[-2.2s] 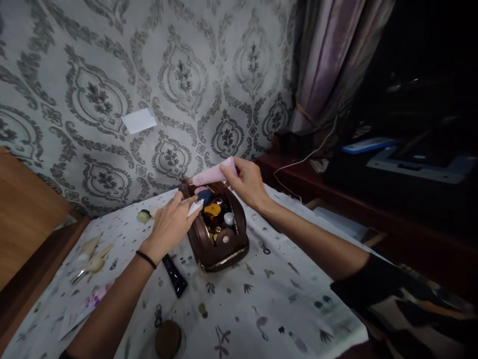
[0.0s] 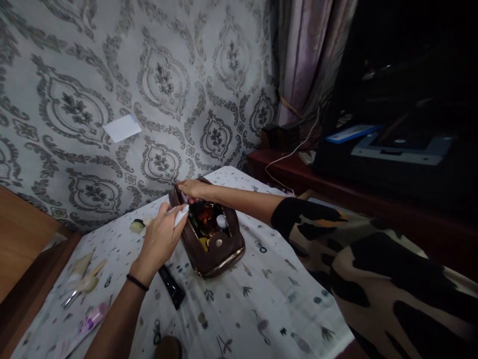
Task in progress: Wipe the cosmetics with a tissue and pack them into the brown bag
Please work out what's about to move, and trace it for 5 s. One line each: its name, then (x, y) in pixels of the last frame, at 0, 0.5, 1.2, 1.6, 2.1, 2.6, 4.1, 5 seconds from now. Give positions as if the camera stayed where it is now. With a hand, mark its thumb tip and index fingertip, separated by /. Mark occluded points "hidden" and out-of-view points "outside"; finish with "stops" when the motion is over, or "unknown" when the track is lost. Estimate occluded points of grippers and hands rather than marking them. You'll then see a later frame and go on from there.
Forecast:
white tissue: (181, 214) (180, 214) (187, 206) (188, 205) (181, 206) (138, 257) (133, 292) (143, 286)
black tube with silver cap: (172, 286) (172, 286) (172, 286) (172, 286) (172, 286) (172, 286) (158, 285) (148, 283)
left hand: (186, 212)/(187, 205) (185, 212)/(187, 205) (191, 213)/(191, 209) (192, 207)/(188, 203) (187, 206)/(185, 199) (141, 238)/(147, 236) (128, 264)/(143, 276) (150, 276)/(163, 287)
right hand: (180, 189)/(185, 202) (179, 192)/(185, 204) (190, 201)/(183, 201) (186, 199)/(181, 199) (185, 196)/(180, 200) (177, 198)/(177, 207) (157, 298)/(160, 282) (154, 291)/(159, 298)

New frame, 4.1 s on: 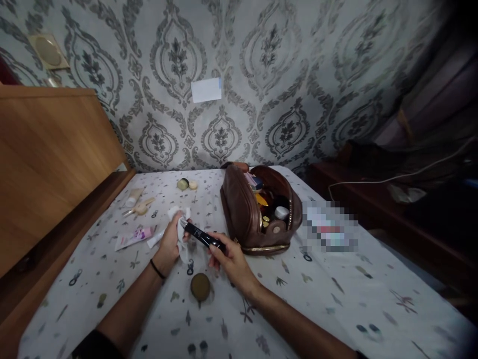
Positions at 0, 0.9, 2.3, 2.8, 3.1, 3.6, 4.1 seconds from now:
white tissue: (181, 231) (195, 231) (192, 232) (189, 230) (194, 234) (199, 241) (188, 243)
black tube with silver cap: (203, 236) (200, 231) (195, 230) (194, 229) (197, 228) (195, 225) (201, 238)
left hand: (183, 209)/(190, 224) (206, 226)/(208, 239) (204, 227)/(205, 230) (199, 222)/(202, 230) (208, 230)/(208, 231) (214, 237)/(214, 233) (190, 214)/(195, 221)
right hand: (208, 245)/(205, 234) (212, 238)/(206, 245) (209, 246)/(210, 245) (210, 243)/(207, 249) (213, 241)/(214, 247) (212, 241)/(213, 248) (210, 244)/(212, 252)

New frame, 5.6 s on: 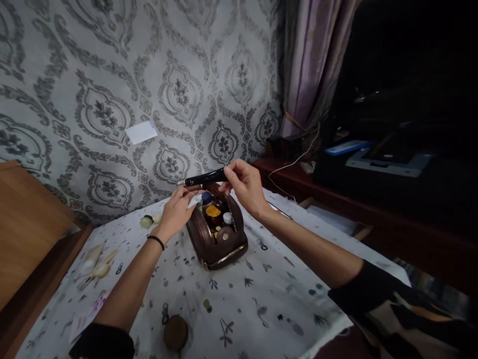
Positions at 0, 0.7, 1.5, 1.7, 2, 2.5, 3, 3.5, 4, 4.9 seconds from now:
white tissue: (195, 200) (196, 203) (196, 203) (196, 202) (196, 202) (196, 203) (195, 203) (189, 206) (183, 215) (107, 264)
black tube with silver cap: (205, 178) (205, 183) (191, 189) hidden hidden hidden hidden hidden hidden hidden
left hand: (196, 201)/(199, 192) (197, 202)/(200, 196) (198, 202)/(200, 200) (198, 202)/(200, 200) (197, 203)/(201, 199) (197, 202)/(200, 198) (196, 202)/(200, 198) (190, 205)/(195, 195) (186, 214)/(189, 202) (121, 253)/(128, 247)
right hand: (222, 167)/(228, 177) (207, 173)/(205, 178) (192, 185)/(191, 188) (193, 189)/(192, 191) (194, 193)/(191, 193) (193, 195)/(191, 195) (190, 195)/(190, 199) (189, 197)/(193, 201) unknown

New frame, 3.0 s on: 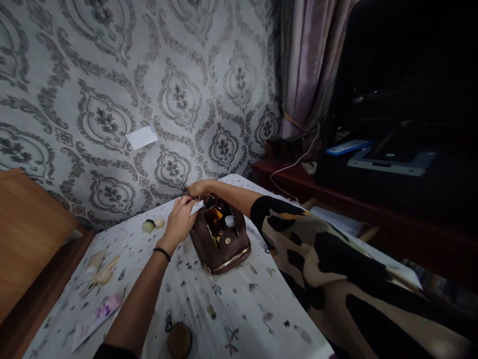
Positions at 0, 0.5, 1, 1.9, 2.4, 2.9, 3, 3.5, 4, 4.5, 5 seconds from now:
white tissue: (196, 206) (190, 210) (185, 219) (109, 271) (136, 285) (143, 282) (139, 277) (139, 269) (133, 276) (141, 273) (147, 295)
slim white tube with black cap: hidden hidden (125, 292) (125, 292) (125, 292) (138, 289) (140, 289) (151, 287) (152, 296) (155, 286) (160, 288)
left hand: (197, 206)/(201, 202) (192, 209)/(196, 199) (188, 219)/(190, 205) (122, 259)/(129, 253) (139, 284)/(139, 271) (140, 287)/(145, 269) (140, 277)/(142, 259) (144, 260)/(143, 263) (138, 266)/(139, 275) (144, 272)/(147, 262) (154, 278)/(161, 280)

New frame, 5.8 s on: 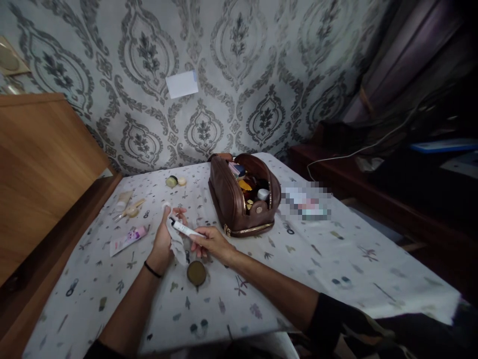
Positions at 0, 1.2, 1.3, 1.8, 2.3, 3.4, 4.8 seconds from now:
white tissue: (176, 240) (189, 233) (188, 235) (189, 237) (188, 232) (187, 237) (183, 234)
slim white tube with black cap: (186, 229) (182, 217) (180, 218) (186, 216) (195, 222) (202, 220) (257, 170)
left hand: (170, 205)/(183, 211) (195, 218)/(196, 220) (191, 216)/(192, 219) (198, 219)/(197, 221) (194, 218)/(193, 230) (195, 216)/(196, 220) (186, 212)/(186, 217)
right hand: (188, 235)/(189, 241) (190, 236)/(195, 245) (190, 239)/(197, 249) (194, 244)/(197, 251) (196, 227)/(196, 226) (194, 227)/(196, 225) (263, 174)/(265, 173)

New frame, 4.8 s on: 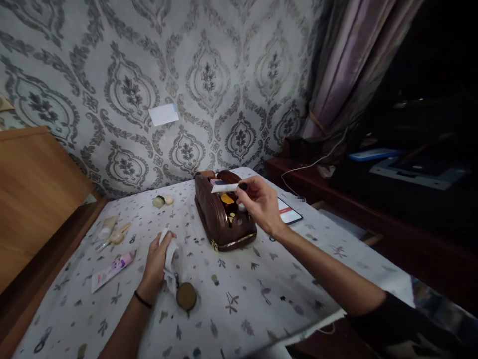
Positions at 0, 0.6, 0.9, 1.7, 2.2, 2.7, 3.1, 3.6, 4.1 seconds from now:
white tissue: (170, 255) (173, 258) (174, 260) (175, 258) (174, 255) (119, 232) (104, 246) (103, 247) (92, 245)
slim white tube with black cap: (228, 187) (224, 176) (221, 179) hidden hidden hidden hidden hidden hidden
slim beige tube with silver cap: (116, 235) (116, 235) (116, 235) (116, 235) (116, 235) (116, 235) (116, 235) (113, 234) (105, 227)
right hand: (235, 190)/(238, 189) (229, 178)/(230, 177) (229, 182)/(228, 179) (230, 190)/(231, 190) (224, 185)/(229, 190) (177, 272)/(192, 280) (171, 258)/(181, 270) (170, 259)/(180, 270) (171, 243)/(176, 255)

